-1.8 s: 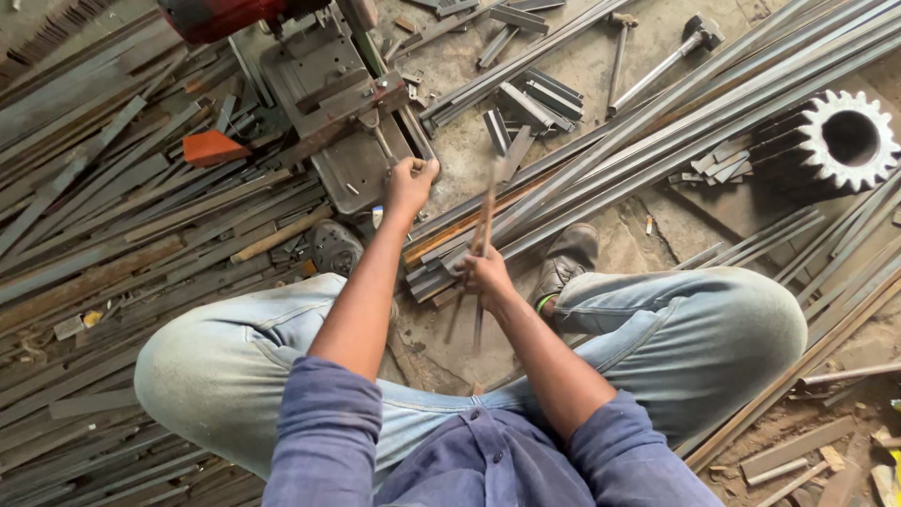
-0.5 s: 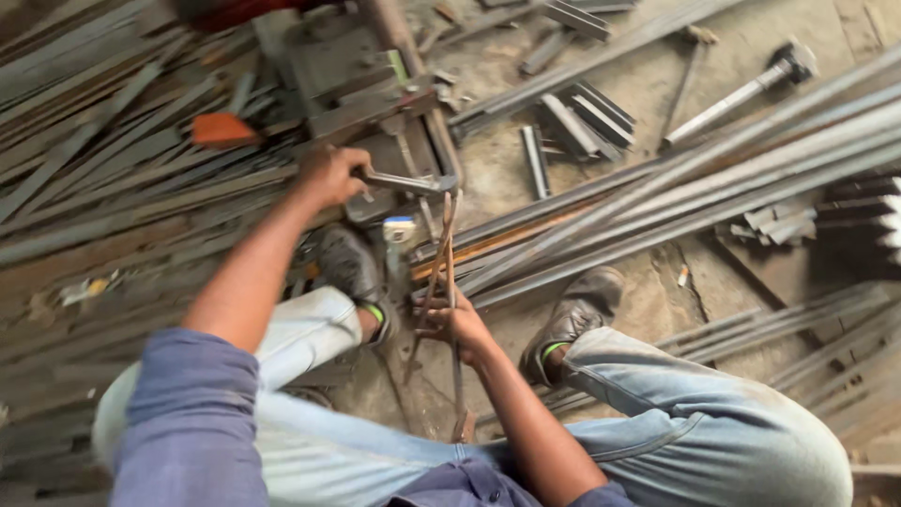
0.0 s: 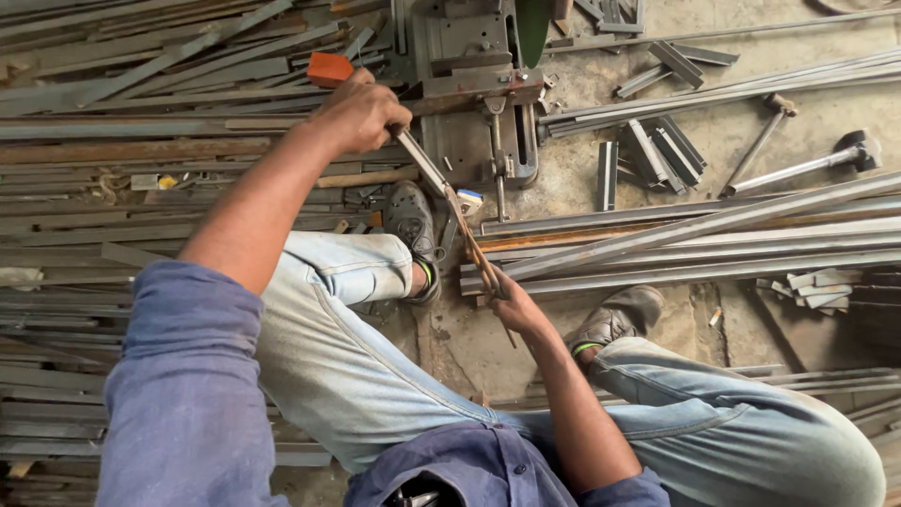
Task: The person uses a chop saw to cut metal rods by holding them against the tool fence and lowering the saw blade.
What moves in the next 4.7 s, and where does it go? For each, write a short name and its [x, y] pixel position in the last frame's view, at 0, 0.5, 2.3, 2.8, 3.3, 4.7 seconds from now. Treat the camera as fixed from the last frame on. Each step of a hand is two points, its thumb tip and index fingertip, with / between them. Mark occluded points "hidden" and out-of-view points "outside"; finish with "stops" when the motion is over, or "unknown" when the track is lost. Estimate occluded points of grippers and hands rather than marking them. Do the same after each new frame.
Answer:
long rusty tongs: [483, 263] [479, 263] [517, 227] [511, 232] [514, 233] [522, 240]
short steel angle piece: [420, 158] [423, 172] [508, 128] [501, 121] [508, 124] [512, 131]
red chop saw head with blade: [529, 20] [529, 20] outside outside outside outside
left hand: [383, 138]/[397, 135] [387, 147]/[408, 144] outside unknown
right hand: [488, 304]/[479, 263] [491, 304]/[480, 266] [511, 240]/[516, 250] [500, 228]/[506, 246] [501, 228]/[506, 249] [507, 232]/[513, 247]

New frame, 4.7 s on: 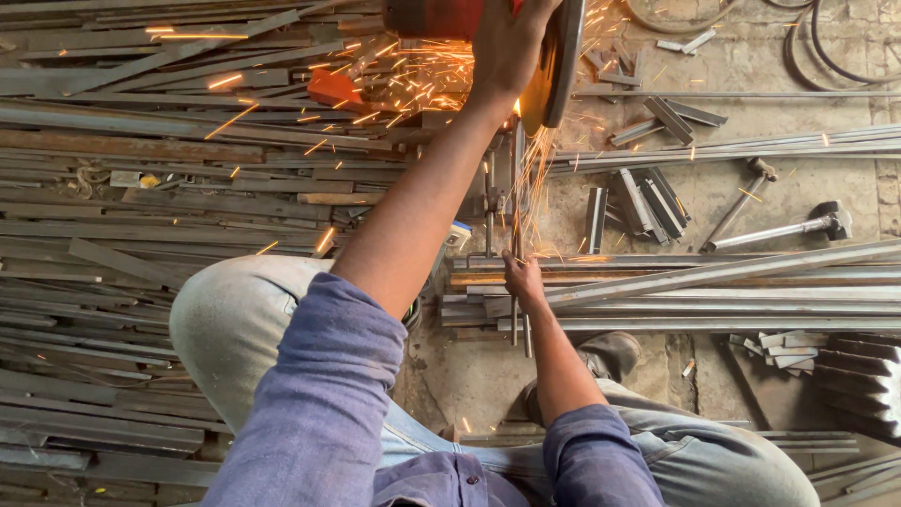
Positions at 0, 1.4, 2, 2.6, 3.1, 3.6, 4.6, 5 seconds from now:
long rusty tongs: [518, 262] [512, 278] [478, 254] [488, 255] [483, 258] [515, 272] [517, 263] [520, 261]
short steel angle piece: [518, 155] [524, 177] [426, 128] [422, 171] [440, 188] [517, 169] [519, 161] [522, 162]
red chop saw head with blade: [486, 28] [512, 17] [512, 17] [512, 17] [512, 17] [497, 7] [492, 16] [491, 19]
left hand: outside [483, 121]/[462, 136] [413, 138]/[409, 132] [401, 152]/[406, 168] [433, 163]/[435, 173] outside unknown
right hand: [504, 253]/[509, 268] [502, 276]/[502, 290] [477, 287]/[478, 250] [490, 282]/[490, 249] [480, 277]/[484, 265] [502, 266]/[504, 283] [506, 251]/[507, 268] [509, 248]/[510, 264]

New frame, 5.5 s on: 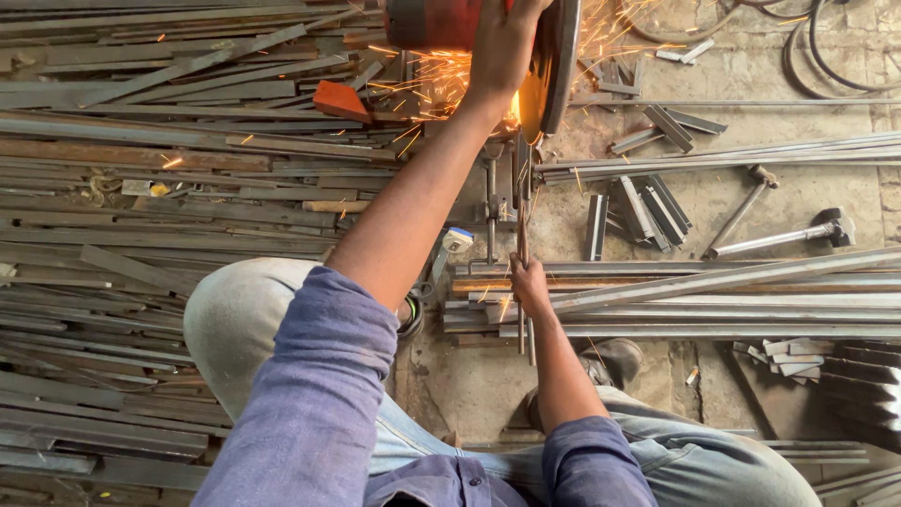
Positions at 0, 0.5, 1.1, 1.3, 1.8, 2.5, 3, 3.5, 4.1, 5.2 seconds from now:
long rusty tongs: [522, 265] [523, 262] [530, 259] [542, 263] [531, 289] [533, 302] [561, 321] [613, 297] stops
short steel angle piece: [524, 166] [523, 166] [526, 166] [574, 168] [554, 184] [471, 179] [558, 212] [595, 108] [584, 97] [740, 108]
red chop saw head with blade: [486, 31] [484, 30] [484, 28] [481, 22] [490, 16] [490, 16] [490, 16] outside outside outside
left hand: outside [544, 2]/outside outside outside [472, 62]/[460, 76] [466, 175]/[476, 182] [543, 201]/[548, 195] outside outside outside
right hand: [514, 256]/[514, 269] [512, 254]/[514, 267] [520, 252]/[519, 265] [531, 249]/[527, 266] [517, 276]/[516, 287] [516, 303]/[525, 297] [560, 205]/[553, 204] [612, 102]/[618, 104] [597, 90]/[605, 89] [627, 210]/[634, 206]

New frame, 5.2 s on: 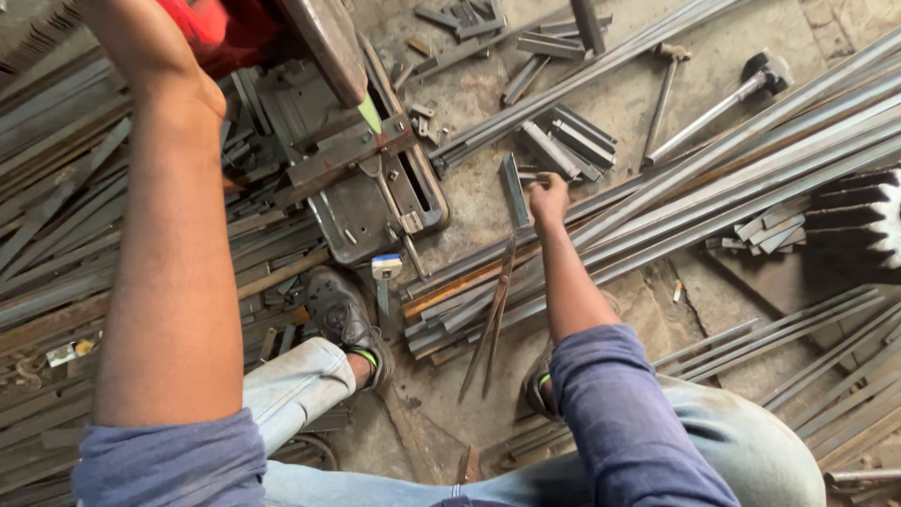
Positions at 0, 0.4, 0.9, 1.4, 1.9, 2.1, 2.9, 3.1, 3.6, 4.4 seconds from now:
long rusty tongs: [497, 310] [497, 310] [497, 310] [500, 352] [512, 359] [475, 358] [314, 460] [293, 486] [305, 463] [327, 442]
short steel angle piece: [515, 193] [513, 185] [509, 170] [392, 245] [331, 277] [309, 244] [228, 248] [213, 254] [240, 256] [276, 255]
red chop saw head with blade: [253, 31] [243, 42] [225, 63] stops
right hand: [528, 179]/[535, 170] [522, 187]/[534, 181] [505, 200]/[510, 192] [496, 336]/[512, 339] [490, 342]/[489, 349] [472, 345]/[476, 316] [401, 413]/[375, 368] [390, 430]/[365, 382] [394, 419]/[374, 376] [392, 392]/[388, 377]

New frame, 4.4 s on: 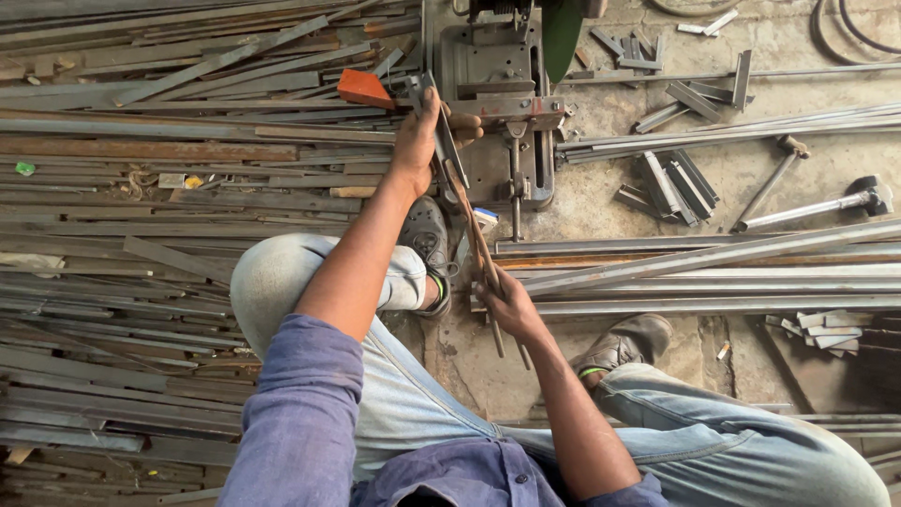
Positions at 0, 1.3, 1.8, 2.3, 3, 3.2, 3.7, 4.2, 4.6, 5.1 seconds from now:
long rusty tongs: [483, 258] [533, 248] [533, 246] [533, 244] [533, 244] [533, 242] [535, 242] [560, 256] [532, 250] [496, 239]
short steel angle piece: [442, 134] [541, 134] [536, 138] [536, 138] [533, 139] [534, 139] [534, 136] [590, 142] [505, 142] [438, 127]
red chop saw head with blade: [552, 20] outside outside outside outside outside outside outside outside outside
left hand: [426, 91]/[445, 111] outside outside outside outside outside outside outside [397, 65]/[414, 103] [454, 137]/[450, 148]
right hand: [477, 287]/[476, 276] [520, 241]/[522, 261] [519, 240]/[523, 261] [519, 238]/[524, 257] [522, 239]/[526, 260] [520, 242]/[523, 259] [523, 237]/[527, 258] [552, 245]/[551, 264] [518, 245]/[526, 266] [497, 263]/[498, 252]

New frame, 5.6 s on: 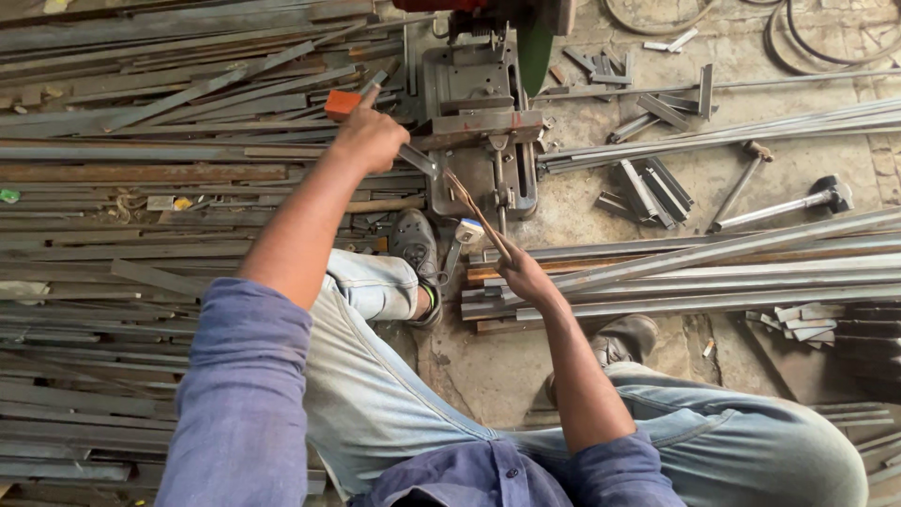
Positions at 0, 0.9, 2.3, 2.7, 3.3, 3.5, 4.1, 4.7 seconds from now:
long rusty tongs: [497, 244] [494, 260] [522, 256] [508, 245] stops
short steel angle piece: [411, 155] [463, 155] [535, 152] [506, 143] stops
red chop saw head with blade: [500, 14] [500, 14] hidden outside outside outside outside outside
left hand: [382, 145]/[404, 150] [453, 134]/[470, 113] unknown
right hand: [498, 268]/[494, 231] [479, 266]/[484, 280] [509, 249]/[511, 268] [495, 243]/[498, 261] stops

